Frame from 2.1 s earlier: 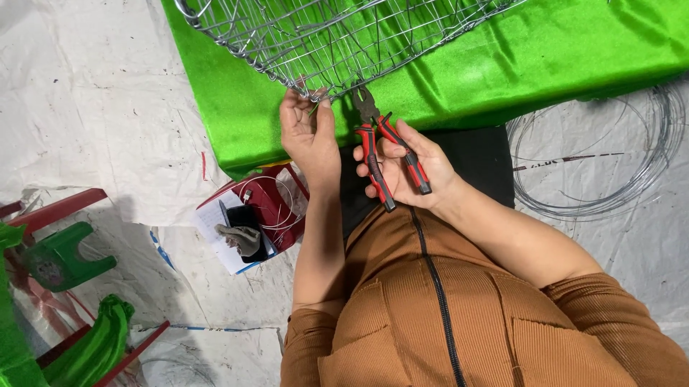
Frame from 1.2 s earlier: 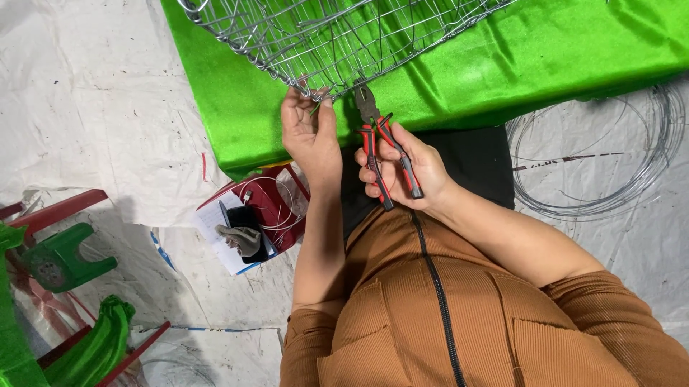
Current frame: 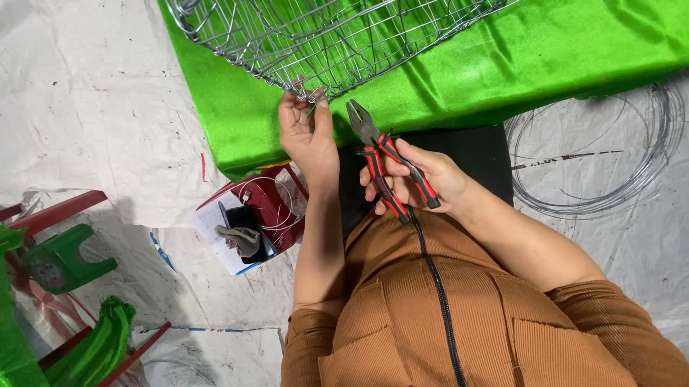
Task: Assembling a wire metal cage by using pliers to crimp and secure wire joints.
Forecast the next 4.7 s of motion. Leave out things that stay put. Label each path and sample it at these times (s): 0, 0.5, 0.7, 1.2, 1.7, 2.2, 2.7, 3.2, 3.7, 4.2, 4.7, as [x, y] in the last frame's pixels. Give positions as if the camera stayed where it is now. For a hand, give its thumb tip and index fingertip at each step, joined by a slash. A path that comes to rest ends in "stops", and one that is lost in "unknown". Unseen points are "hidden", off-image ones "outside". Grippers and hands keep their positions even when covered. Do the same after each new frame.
red and black pliers: [381, 151] [433, 130] [436, 125] [421, 125] [440, 113] [453, 110] [477, 111] [520, 84] [533, 69] [491, 99] [464, 96]
wire metal cage: [323, 34] [325, 38] [326, 33] [334, 14] [334, 10] outside outside outside outside outside outside
left hand: [323, 106]/[300, 90] [322, 104]/[303, 89] [320, 106]/[303, 90] [317, 101]/[301, 86] [318, 112]/[298, 99] [318, 132]/[289, 115] [447, 154]/[446, 144] [430, 170]/[432, 162] [413, 109]/[415, 98] [427, 90]/[422, 75] [427, 68]/[430, 55]
right hand: [401, 141]/[409, 177] [449, 135]/[452, 168] [456, 127]/[456, 162] [440, 126]/[443, 160] [437, 141]/[435, 153] [459, 130]/[436, 140] [490, 129]/[456, 131] [536, 109]/[495, 114] [553, 91]/[513, 108] [513, 114]/[481, 135] [486, 107]/[456, 130]

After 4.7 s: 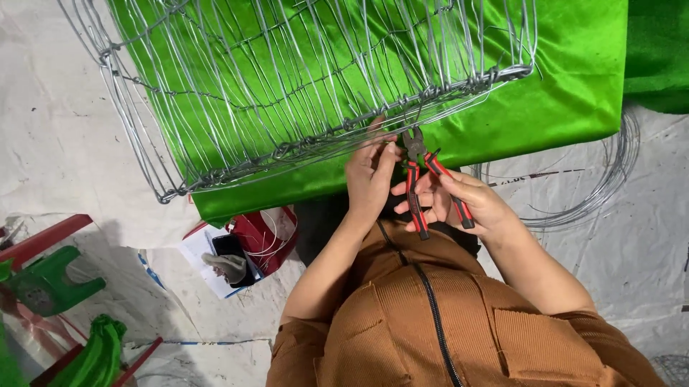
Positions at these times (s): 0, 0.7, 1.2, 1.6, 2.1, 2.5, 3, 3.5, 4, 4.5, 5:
red and black pliers: [423, 167] [417, 166] [416, 166] [413, 165] [418, 163] [424, 165] [413, 166] [434, 192] [413, 189] [398, 192] [358, 217]
wire metal cage: [296, 75] [318, 74] [323, 77] [328, 79] [329, 77] [327, 77] [319, 76] [312, 87] stops
left hand: [391, 140]/[393, 127] [389, 145]/[393, 138] [386, 150]/[387, 122] [393, 146]/[397, 123] [387, 147]/[387, 113] [388, 146]/[399, 145] [387, 144]/[397, 144] [382, 152]/[390, 138] [356, 171]/[350, 151] [335, 166]/[323, 149] [323, 165]/[314, 154]
right hand: [442, 178]/[417, 195] [426, 172]/[407, 187] [423, 166]/[412, 187] [407, 169]/[399, 188] [432, 162]/[420, 185] [439, 159]/[428, 181] [433, 165]/[425, 192] [453, 205]/[452, 228] [434, 206]/[421, 224] [416, 209]/[401, 226] [370, 233]/[373, 248]

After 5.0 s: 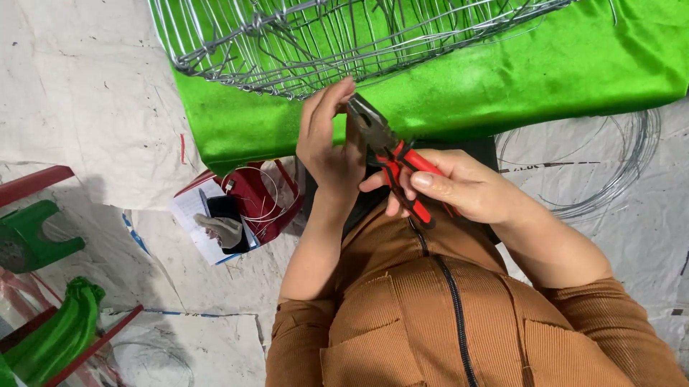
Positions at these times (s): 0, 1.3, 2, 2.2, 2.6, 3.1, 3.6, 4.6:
red and black pliers: [396, 158] [377, 153] [392, 149] [394, 149] [393, 150] [398, 151] stops
left hand: [352, 101]/[347, 80] [288, 82]/[274, 75] [304, 76]/[294, 70] [309, 68]/[299, 73] [307, 58]/[306, 63] [309, 68]/[308, 71] [335, 74]/[289, 48] [270, 55]/[247, 55]
right hand: [411, 175]/[408, 198] [387, 183]/[355, 175] [402, 181]/[369, 174] [405, 183]/[371, 173] [403, 184]/[371, 179] [410, 187]/[402, 195] [409, 188]/[374, 176] [409, 191]/[408, 196]

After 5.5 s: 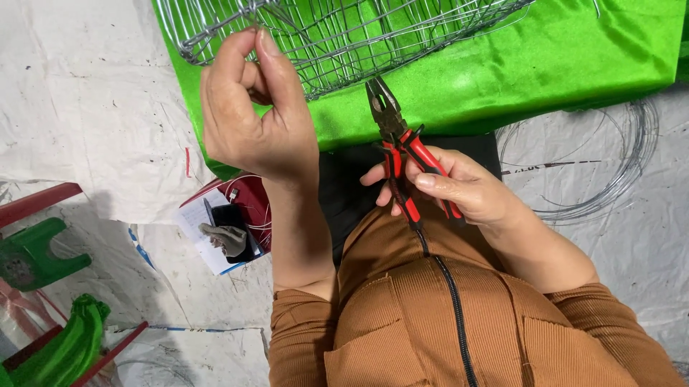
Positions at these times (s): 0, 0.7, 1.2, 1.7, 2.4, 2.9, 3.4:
red and black pliers: [402, 146] [420, 144] [505, 103] [502, 88] [506, 81] [501, 79] [511, 90]
wire metal cage: [325, 37] [325, 37] [325, 37] outside outside stops
left hand: [253, 34]/[252, 35] [246, 48]/[242, 40] [373, 99]/[365, 91] [425, 53]/[450, 32] [424, 57]/[440, 39] [443, 64]/[443, 41] [423, 58]/[444, 38]
right hand: [414, 179]/[415, 186] [436, 181]/[398, 168] [510, 131]/[477, 113] [511, 119]/[468, 95] [517, 89]/[461, 100] [508, 89]/[464, 92] [525, 113]/[483, 89]

